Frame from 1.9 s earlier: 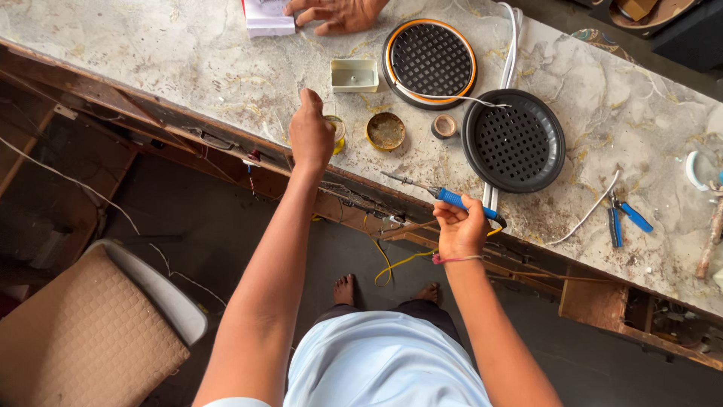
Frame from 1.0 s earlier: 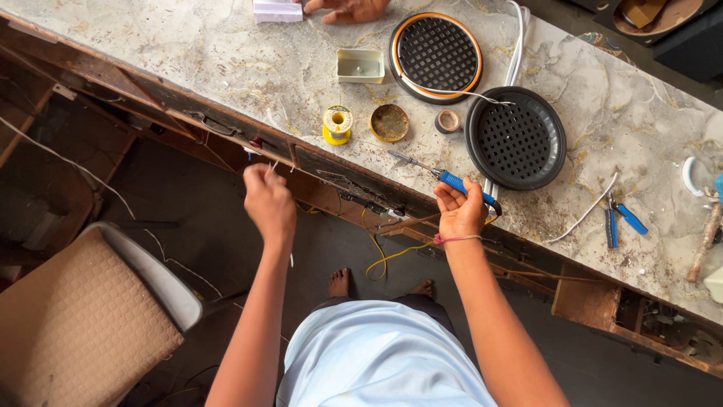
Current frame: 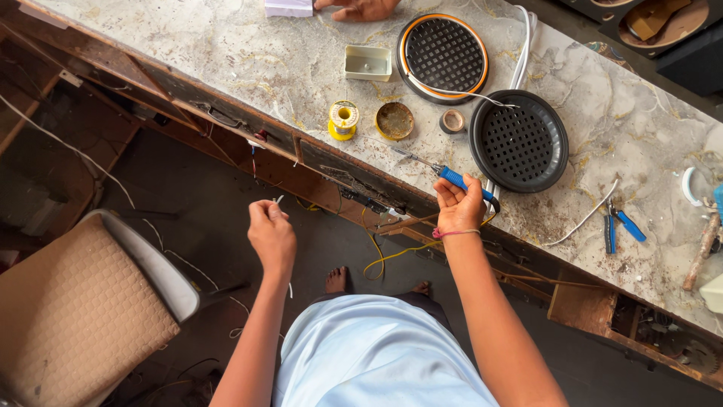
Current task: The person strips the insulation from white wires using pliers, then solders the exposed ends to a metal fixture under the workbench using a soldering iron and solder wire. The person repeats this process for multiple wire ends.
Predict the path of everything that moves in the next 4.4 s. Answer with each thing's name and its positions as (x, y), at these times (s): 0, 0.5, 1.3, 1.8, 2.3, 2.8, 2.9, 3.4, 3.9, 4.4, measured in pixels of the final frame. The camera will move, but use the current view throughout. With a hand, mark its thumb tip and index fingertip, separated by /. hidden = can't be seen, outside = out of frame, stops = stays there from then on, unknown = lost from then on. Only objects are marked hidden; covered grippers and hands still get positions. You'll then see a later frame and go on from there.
blue soldering iron: (452, 177) (540, 212) (627, 245) (603, 237) (591, 231) (589, 230) (589, 230) stops
short white wire: (278, 201) (387, 266) (486, 263) (486, 274) stops
left hand: (272, 204)/(274, 208) (401, 207)/(403, 211) (486, 219)/(486, 222) (498, 216)/(493, 224) stops
right hand: (468, 177)/(457, 178) (559, 227)/(553, 214) (620, 243)/(625, 239) (590, 236)/(598, 229) (580, 231)/(589, 224) (577, 229)/(586, 222) (577, 229)/(586, 222) stops

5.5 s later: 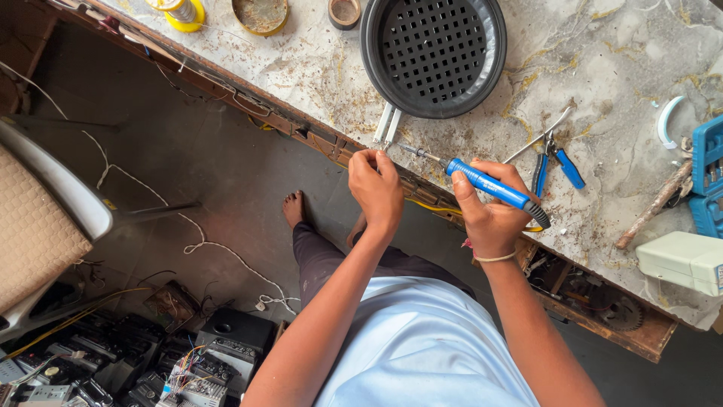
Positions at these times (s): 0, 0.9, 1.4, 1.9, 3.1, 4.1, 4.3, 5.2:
blue soldering iron: (474, 177) (474, 175) (475, 179) (481, 179) (476, 180) (256, 114) (262, 118) (279, 125)
short white wire: (382, 148) (345, 206) (340, 205) (345, 209) (384, 156) (369, 174) (369, 174) (388, 173)
blue-handled wire cutters: (552, 159) (552, 159) (552, 159) (552, 159) (552, 159) (552, 159) (552, 159) (562, 176)
left hand: (381, 152)/(378, 157) (383, 147)/(377, 151) (385, 149)/(378, 152) (383, 152)/(377, 154) (382, 161)/(382, 164) (210, 204)/(220, 205) (200, 196)/(213, 197) (392, 175)/(381, 176)
right hand: (458, 175)/(474, 165) (455, 174)/(471, 165) (455, 177)/(471, 168) (460, 177)/(475, 168) (471, 179)/(474, 169) (289, 115)/(287, 116) (279, 122)/(274, 128) (540, 192)/(581, 170)

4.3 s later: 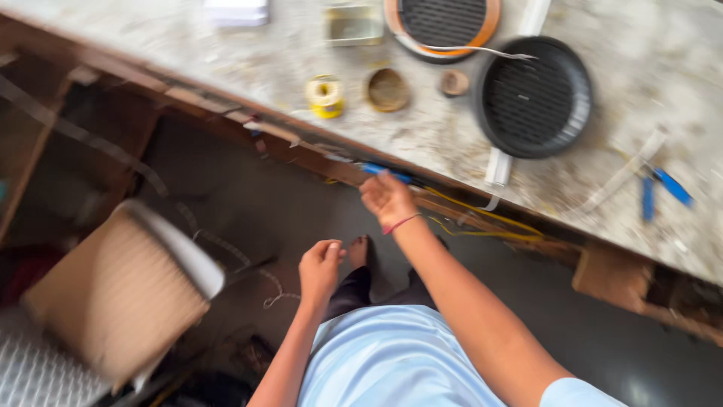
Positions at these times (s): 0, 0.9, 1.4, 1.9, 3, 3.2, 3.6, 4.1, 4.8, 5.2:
blue soldering iron: (382, 172) (418, 175) (418, 175) (400, 175) (456, 235) (514, 282) (687, 331) (641, 225) (610, 215) (611, 215)
short white wire: (480, 208) (494, 204) (499, 201) hidden (505, 274) (516, 262) (499, 199) (501, 199) (502, 201) (502, 207)
blue-handled wire cutters: (659, 185) (653, 187) (685, 183) stops
left hand: (335, 243)/(341, 243) (504, 205)/(491, 207) (507, 201)/(496, 201) (508, 188)/(498, 187) (512, 214)/(500, 210) (507, 209)/(494, 208) (510, 203)/(494, 211) (504, 206)/(496, 208) (507, 207)/(498, 212) (508, 212)/(498, 216)
right hand: (384, 173)/(377, 179) (631, 204)/(665, 180) (645, 189)/(666, 184) (408, 189)/(409, 193) (480, 249)/(473, 249) (526, 295)/(523, 293) (706, 353)/(700, 348) (636, 233)/(635, 227) (602, 221)/(606, 215) (606, 220)/(610, 214)

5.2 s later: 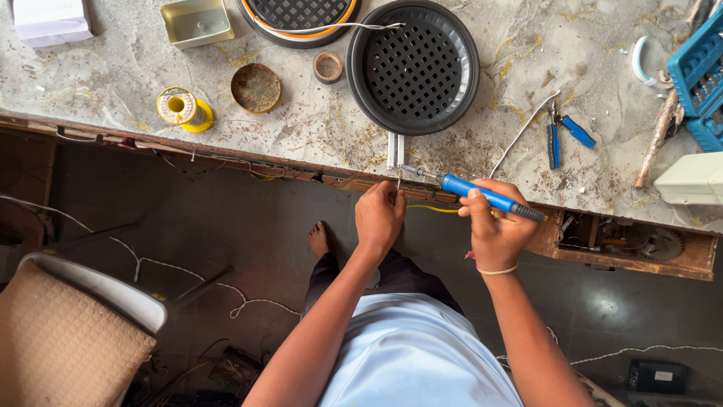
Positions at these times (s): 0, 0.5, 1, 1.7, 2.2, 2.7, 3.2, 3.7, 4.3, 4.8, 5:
blue soldering iron: (465, 190) (468, 200) (322, 181) (287, 180) stops
short white wire: (399, 184) (326, 236) (257, 275) (286, 236) (391, 237) (477, 224) (541, 160) (551, 165) (557, 170) (565, 173) (565, 177)
blue-handled wire cutters: (563, 131) (563, 131) (563, 131) (563, 131) (563, 131) (583, 151) (630, 190) (631, 199) (628, 202) (610, 208) (638, 213)
left hand: (401, 190)/(394, 196) (321, 222)/(315, 221) (241, 248)/(238, 250) (292, 209)/(291, 210) (412, 186)/(416, 183) (509, 159)/(512, 159) (561, 157)/(561, 160) (580, 163)/(578, 166) (587, 168)/(586, 169) (592, 173)/(592, 172) (593, 176)/(589, 179)
right hand: (474, 190)/(478, 182) (503, 198)/(493, 194) (350, 180)/(335, 181) (346, 196)/(334, 195) (515, 159)/(575, 124) (568, 153)/(566, 145) (583, 194)/(590, 154) (589, 201)/(594, 166) (589, 208)/(595, 173) (568, 212)/(559, 213) (601, 220)/(575, 215)

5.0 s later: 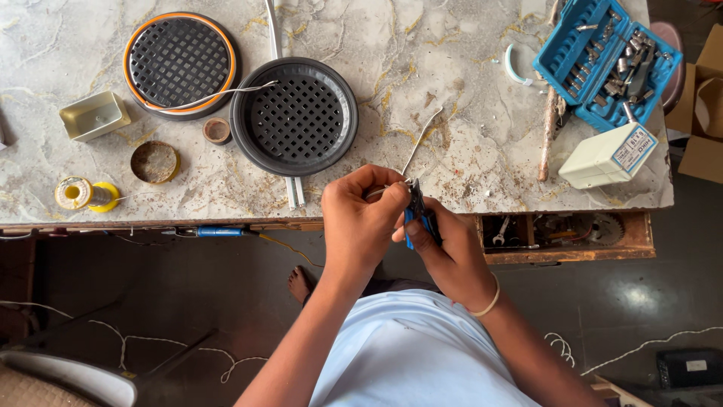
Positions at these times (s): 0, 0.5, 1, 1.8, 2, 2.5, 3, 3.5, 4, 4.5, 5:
short white wire: (378, 191) (386, 192) (389, 193) (409, 198) (424, 198) (425, 195) (423, 198) (420, 198) (419, 201) (371, 257) (340, 278)
blue-handled wire cutters: (417, 214) (422, 212) (425, 213) (442, 224) (456, 225) (458, 221) (461, 219) (457, 221) (454, 219) (426, 241) (432, 160)
left hand: (398, 186)/(403, 188) (407, 189)/(412, 189) (412, 188)/(417, 191) (429, 190)/(432, 198) (445, 194)/(448, 196) (450, 191)/(450, 194) (450, 191)/(449, 195) (444, 191)/(445, 195) (441, 195)/(444, 199) (387, 188)/(388, 189) (334, 213)/(337, 212)
right hand: (407, 224)/(405, 222) (414, 222)/(414, 216) (412, 219)/(409, 219) (431, 224)/(418, 250) (449, 228)/(426, 237) (448, 228)/(429, 214) (442, 228)/(429, 218) (437, 230)/(429, 223) (433, 222)/(433, 234) (417, 245)/(407, 227) (424, 161)/(435, 146)

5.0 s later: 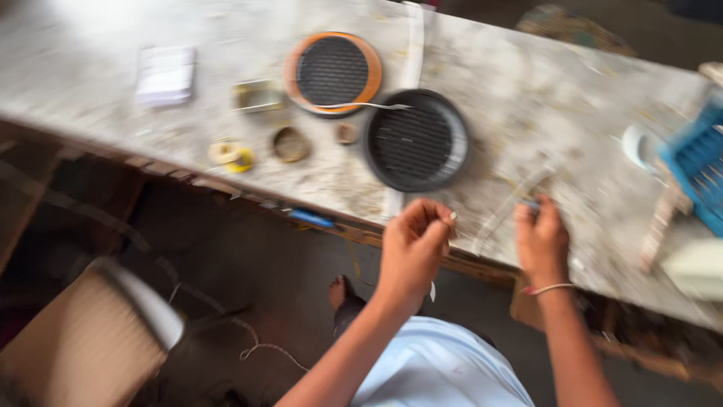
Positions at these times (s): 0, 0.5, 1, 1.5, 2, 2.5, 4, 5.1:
short white wire: (435, 283) (251, 281) (81, 238) (64, 271) (68, 267) (110, 258) (260, 142) (540, 268)
blue-handled wire cutters: (533, 207) (521, 183) hidden hidden hidden hidden (543, 204) (543, 204)
green-handled wire stripper: hidden hidden hidden hidden (110, 175) (148, 162) (277, 146) (633, 252)
wooden drawer of small tools: hidden (207, 186) (207, 186) (179, 176) (121, 191) (121, 191) hidden hidden
left hand: (446, 223)/(450, 223) (237, 227)/(237, 227) (69, 183)/(75, 184) (72, 227)/(73, 228) (57, 219)/(61, 219) (85, 226)/(87, 228) (258, 139)/(263, 139) (569, 220)/(569, 219)
right hand: (522, 206)/(534, 195) (510, 173)/(553, 172) (163, 196)/(164, 167) (167, 191)/(169, 188) (118, 281)/(132, 271) (174, 192)/(178, 192) (293, 186)/(303, 165) (580, 254)/(622, 205)

